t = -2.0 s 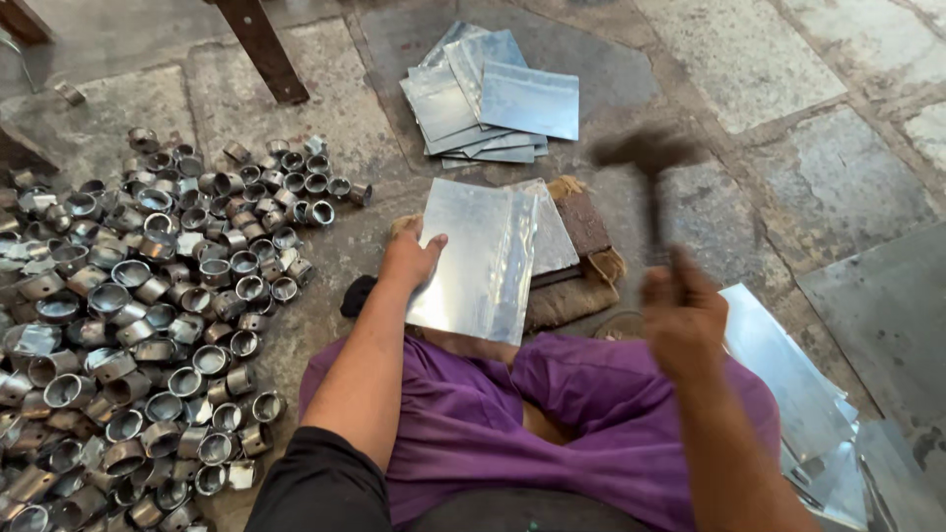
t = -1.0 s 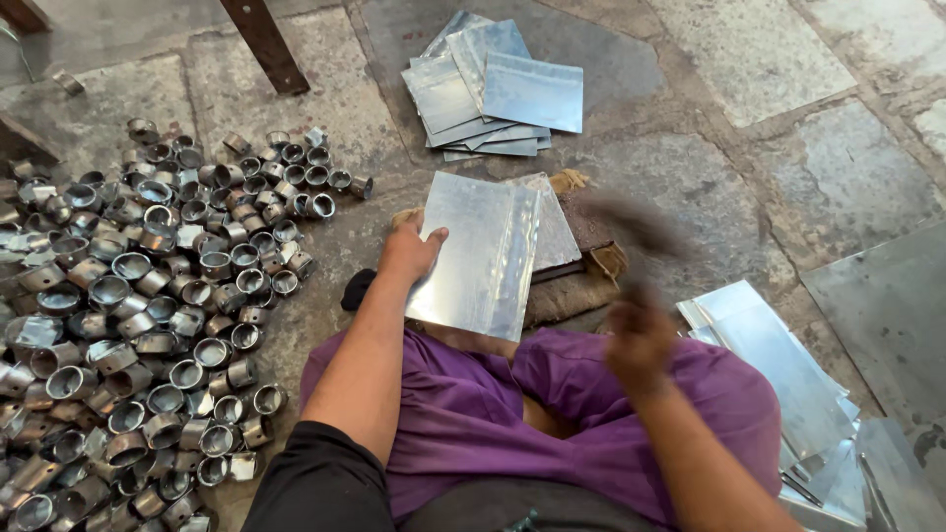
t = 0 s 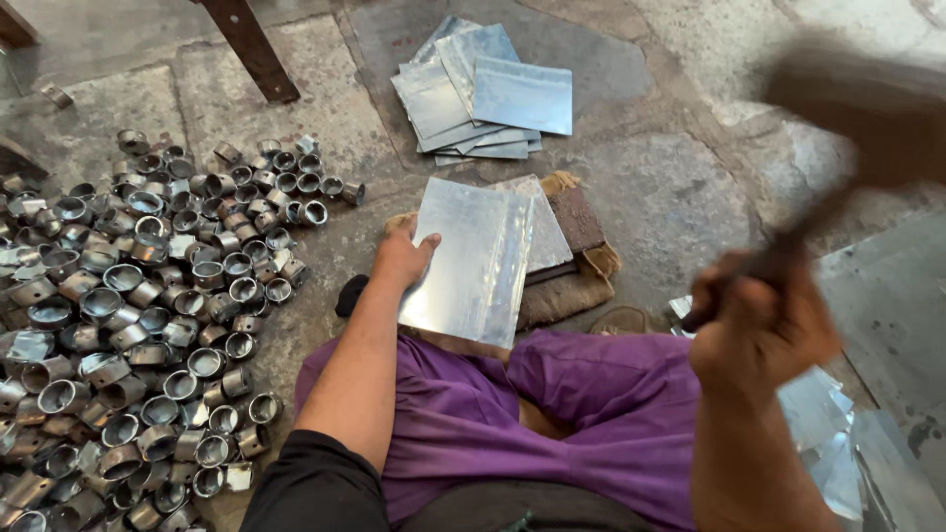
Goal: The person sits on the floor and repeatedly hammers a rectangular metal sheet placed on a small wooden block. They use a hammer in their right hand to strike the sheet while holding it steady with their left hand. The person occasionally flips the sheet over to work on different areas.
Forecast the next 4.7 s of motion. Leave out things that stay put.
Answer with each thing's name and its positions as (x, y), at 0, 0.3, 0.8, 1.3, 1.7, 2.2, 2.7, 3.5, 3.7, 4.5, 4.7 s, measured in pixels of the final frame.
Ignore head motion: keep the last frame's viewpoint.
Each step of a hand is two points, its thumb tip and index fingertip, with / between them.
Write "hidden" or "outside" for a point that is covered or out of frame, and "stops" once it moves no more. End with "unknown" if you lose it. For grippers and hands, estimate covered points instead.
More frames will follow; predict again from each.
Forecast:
hammer: (835, 185) (555, 242) (713, 267) (894, 271) (589, 196) (554, 241) (661, 246) (581, 199) (817, 99) (667, 202) (580, 198)
right hand: (728, 293)/(722, 269) (583, 286)/(591, 265) (663, 300)/(677, 271) (773, 298)/(778, 256) (609, 257)/(622, 233) (574, 287)/(584, 263) (632, 285)/(638, 268) (593, 254)/(604, 239) (721, 226)/(727, 198) (627, 255)/(644, 237) (591, 255)/(608, 230)

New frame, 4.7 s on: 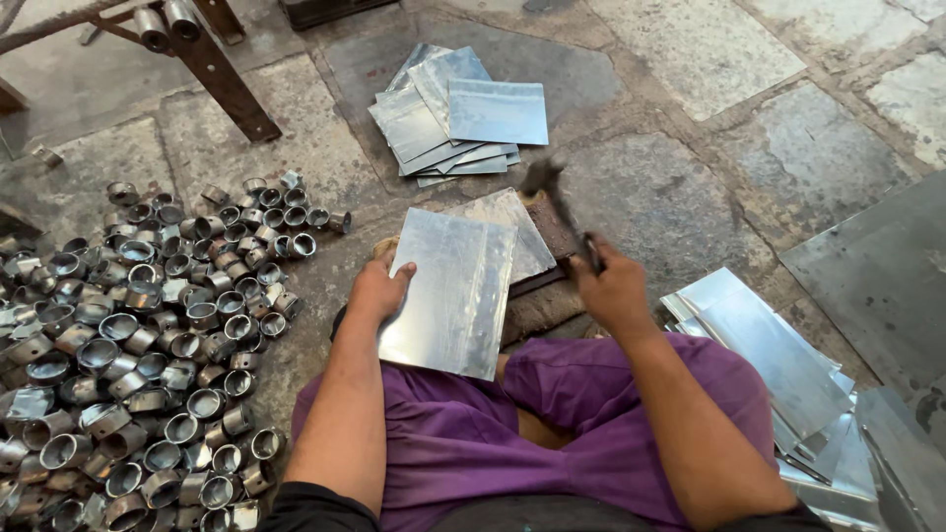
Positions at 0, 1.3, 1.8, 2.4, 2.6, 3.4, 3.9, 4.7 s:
hammer: (559, 207) (580, 200) (583, 210) (572, 228) (541, 234) (544, 234) (522, 248) (590, 212)
rectangular metal sheet: (448, 293) (444, 294) (440, 292) (442, 292) (440, 292) (438, 279) (436, 269) (432, 262)
left hand: (413, 265)/(398, 251) (405, 269)/(404, 259) (399, 267)/(402, 249) (399, 266)/(403, 249) (395, 263)/(398, 246) (388, 260)/(391, 252) (380, 256)/(383, 253) (387, 257)/(377, 257)
right hand: (575, 262)/(590, 236) (578, 256)/(592, 226) (576, 261)/(590, 232) (562, 269)/(567, 252) (553, 268)/(559, 249) (551, 275)/(555, 256) (535, 277)/(544, 253) (581, 264)/(588, 241)

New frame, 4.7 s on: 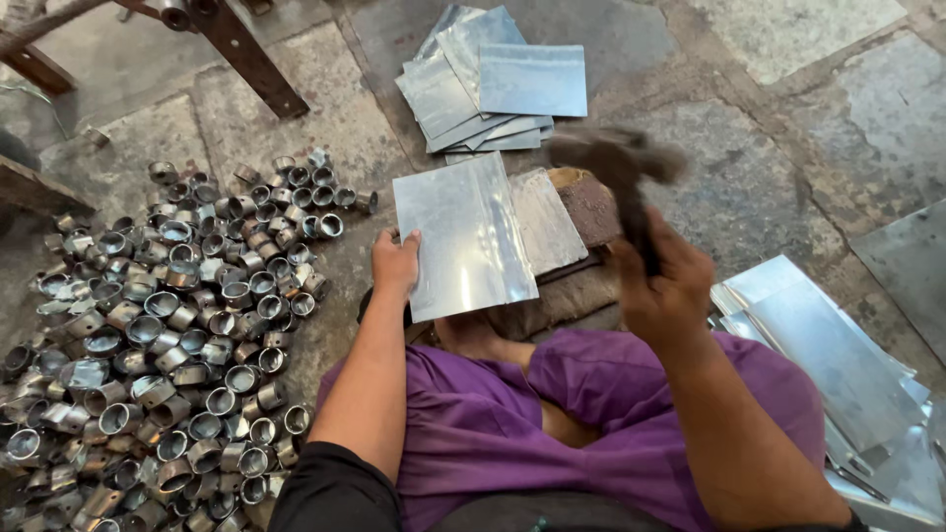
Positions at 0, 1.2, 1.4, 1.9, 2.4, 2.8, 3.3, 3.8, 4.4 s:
hammer: (624, 189) (586, 229) (556, 230) (570, 211) (562, 234) (558, 254) (575, 231) (564, 233) (580, 211)
rectangular metal sheet: (463, 238) (457, 231) (453, 226) (452, 223) (448, 218) (451, 217) (459, 215) (462, 213) (475, 214)
left hand: (417, 234)/(407, 233) (407, 228)/(401, 236) (402, 226)/(397, 235) (401, 225)/(396, 234) (400, 225)/(395, 234) (413, 223)/(398, 235) (431, 222)/(413, 219) (436, 217)/(416, 217) (445, 218)/(427, 216)
right hand: (612, 247)/(621, 220) (584, 270)/(592, 247) (575, 270)/(584, 245) (580, 260)/(590, 241) (577, 272)/(584, 249) (575, 279)/(583, 260) (594, 279)/(602, 252) (580, 280)/(586, 264) (603, 271)/(609, 244)

